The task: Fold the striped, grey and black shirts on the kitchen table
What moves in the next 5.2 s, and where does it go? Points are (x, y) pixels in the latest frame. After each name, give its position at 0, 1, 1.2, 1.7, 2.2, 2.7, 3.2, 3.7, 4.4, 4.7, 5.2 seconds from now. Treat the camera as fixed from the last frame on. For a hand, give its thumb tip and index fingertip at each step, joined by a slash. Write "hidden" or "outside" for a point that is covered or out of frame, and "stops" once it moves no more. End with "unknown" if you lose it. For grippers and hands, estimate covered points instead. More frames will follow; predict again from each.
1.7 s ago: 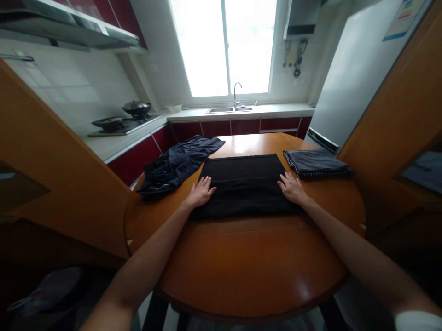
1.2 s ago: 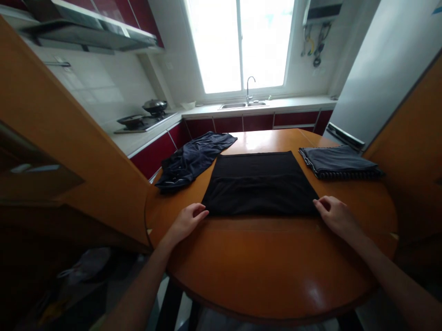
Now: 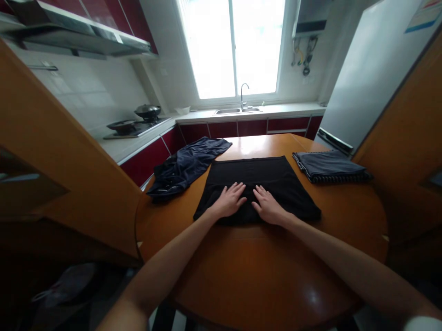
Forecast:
left hand: (242, 197)/(243, 186) (231, 186)/(232, 179) (251, 198)/(250, 186) (227, 189)/(222, 182) (254, 206)/(257, 193) stops
right hand: (255, 201)/(253, 189) (274, 181)/(275, 175) (256, 194)/(255, 183) (276, 186)/(283, 179) (256, 203)/(254, 190) stops

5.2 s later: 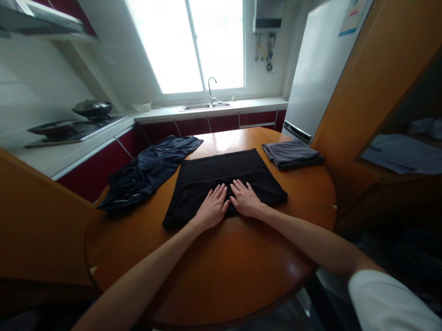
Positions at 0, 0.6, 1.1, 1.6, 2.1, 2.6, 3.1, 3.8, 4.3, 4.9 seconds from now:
black shirt: (222, 181) (222, 181) (223, 181) (222, 181) (223, 181) (225, 181) (225, 182) (227, 183) (227, 208) (228, 208)
left hand: (228, 201)/(228, 188) (228, 201)/(228, 188) (228, 202)/(228, 189) (228, 202)/(228, 188) (228, 202)/(228, 189) (221, 193)/(218, 180) (184, 192)/(184, 184) (169, 225)/(186, 213) (159, 283)/(177, 263) (183, 212)/(181, 214)

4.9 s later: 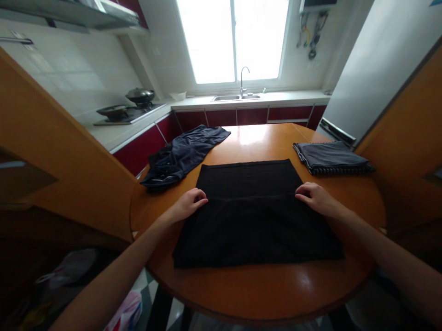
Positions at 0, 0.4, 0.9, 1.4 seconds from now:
left hand: (208, 200)/(206, 201) (206, 196)/(203, 200) (223, 206)/(225, 194) (217, 219)/(218, 200)
right hand: (296, 195)/(296, 196) (296, 189)/(297, 192) (278, 197)/(273, 185) (284, 211)/(283, 193)

